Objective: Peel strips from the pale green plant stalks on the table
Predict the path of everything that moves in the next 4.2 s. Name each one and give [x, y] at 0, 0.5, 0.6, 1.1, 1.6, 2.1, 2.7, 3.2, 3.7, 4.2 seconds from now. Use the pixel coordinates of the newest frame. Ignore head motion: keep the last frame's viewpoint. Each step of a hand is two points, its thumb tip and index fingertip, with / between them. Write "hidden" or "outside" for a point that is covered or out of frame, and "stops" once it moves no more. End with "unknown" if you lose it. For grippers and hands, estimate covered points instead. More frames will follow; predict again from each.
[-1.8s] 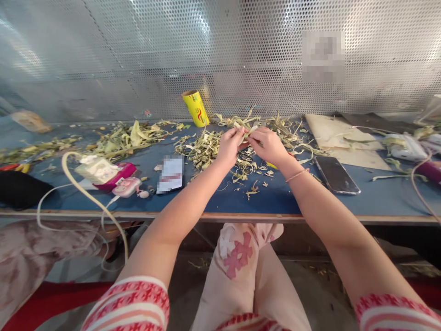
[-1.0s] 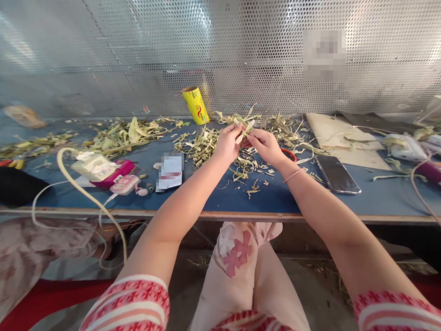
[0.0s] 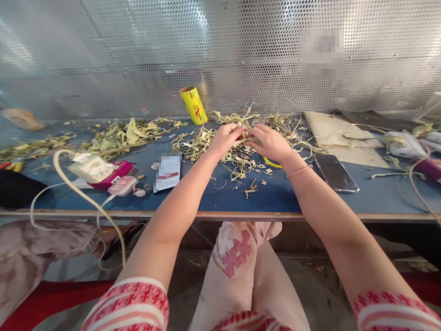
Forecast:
left hand: [246, 125]/[245, 132] [246, 124]/[246, 127] [245, 125]/[245, 129] [243, 122]/[241, 130] [242, 121]/[241, 131] [241, 121]/[239, 133] [247, 133]/[247, 129] [251, 135]/[247, 133] [253, 137]/[252, 138] [254, 139]/[253, 140]
right hand: [246, 144]/[248, 140] [250, 134]/[251, 138] [248, 135]/[249, 140] [244, 136]/[245, 144] [246, 135]/[249, 143] [247, 135]/[252, 143] [251, 135]/[254, 141] [254, 130]/[256, 133] [255, 128]/[256, 131] [255, 125]/[256, 130]

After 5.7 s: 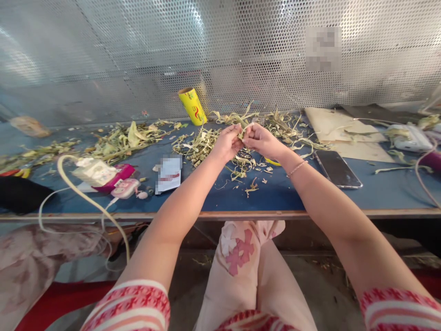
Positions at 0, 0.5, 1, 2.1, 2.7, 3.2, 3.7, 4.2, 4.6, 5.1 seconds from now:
left hand: [241, 120]/[243, 132] [251, 127]/[245, 137] [250, 125]/[245, 134] [241, 129]/[238, 125] [243, 138]/[250, 130] [247, 135]/[249, 135] [241, 127]/[239, 132] [242, 130]/[242, 133] [245, 137]/[248, 134] [247, 133]/[245, 137]
right hand: [241, 141]/[248, 135] [248, 125]/[249, 132] [246, 122]/[248, 128] [249, 128]/[255, 130] [250, 129]/[253, 129] [250, 128]/[254, 128] [247, 139]/[239, 137] [246, 136]/[239, 140] [249, 133]/[247, 132] [252, 128]/[252, 128]

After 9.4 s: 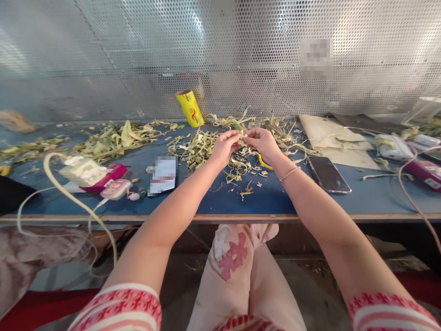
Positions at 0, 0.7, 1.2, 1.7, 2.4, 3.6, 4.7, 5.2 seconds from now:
short pale green stalk piece: [243, 138] [249, 145] [249, 147] [251, 146] [242, 138] [248, 138] [243, 141] [246, 144]
left hand: [241, 135]/[242, 133] [245, 144]/[250, 141] [249, 144]/[247, 143] [248, 146]/[249, 145] [245, 143]/[245, 140] [248, 143]/[249, 139] [242, 138]/[243, 140] [245, 144]/[243, 147]
right hand: [239, 139]/[246, 136] [249, 145]/[249, 141] [248, 146]/[250, 142] [250, 146]/[251, 143] [245, 135]/[245, 135] [249, 134]/[251, 136] [245, 143]/[245, 137] [246, 144]/[247, 144]

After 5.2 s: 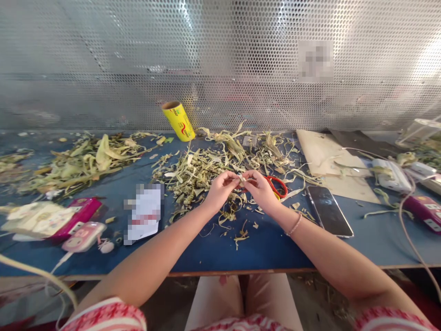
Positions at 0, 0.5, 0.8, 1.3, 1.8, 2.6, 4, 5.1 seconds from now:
short pale green stalk piece: [241, 179] [242, 182] [239, 184] hidden hidden hidden [253, 163] hidden
left hand: [241, 179]/[238, 180] [244, 188]/[240, 182] [236, 190]/[237, 186] [246, 198]/[252, 196] [249, 198]/[252, 196] [246, 193]/[250, 195] [246, 188]/[243, 174] [227, 173]/[229, 173]
right hand: [241, 181]/[243, 179] [248, 187]/[240, 174] [244, 190]/[236, 184] [254, 179]/[247, 176] [249, 185]/[245, 179] [247, 183]/[244, 175] [257, 169]/[254, 158] [254, 184]/[244, 178]

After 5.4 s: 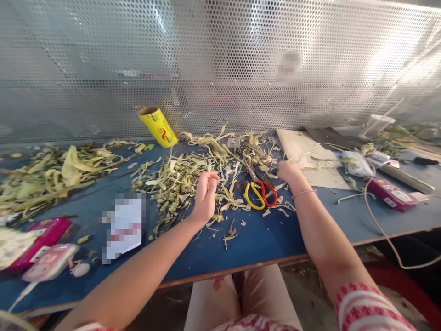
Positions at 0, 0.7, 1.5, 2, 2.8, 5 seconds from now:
long thin pale stalk strip: hidden [285, 142] [293, 193] [254, 153] [231, 178] [226, 178]
left hand: [214, 179]/[218, 176] [217, 180]/[221, 178] [222, 185]/[225, 181] [223, 182]/[222, 179] [225, 183]/[225, 180] [205, 169]/[204, 174]
right hand: [280, 171]/[279, 167] [280, 144]/[284, 136] [282, 187]/[281, 189] [258, 161]/[259, 159] [240, 174]/[235, 178] [258, 159]/[264, 147]

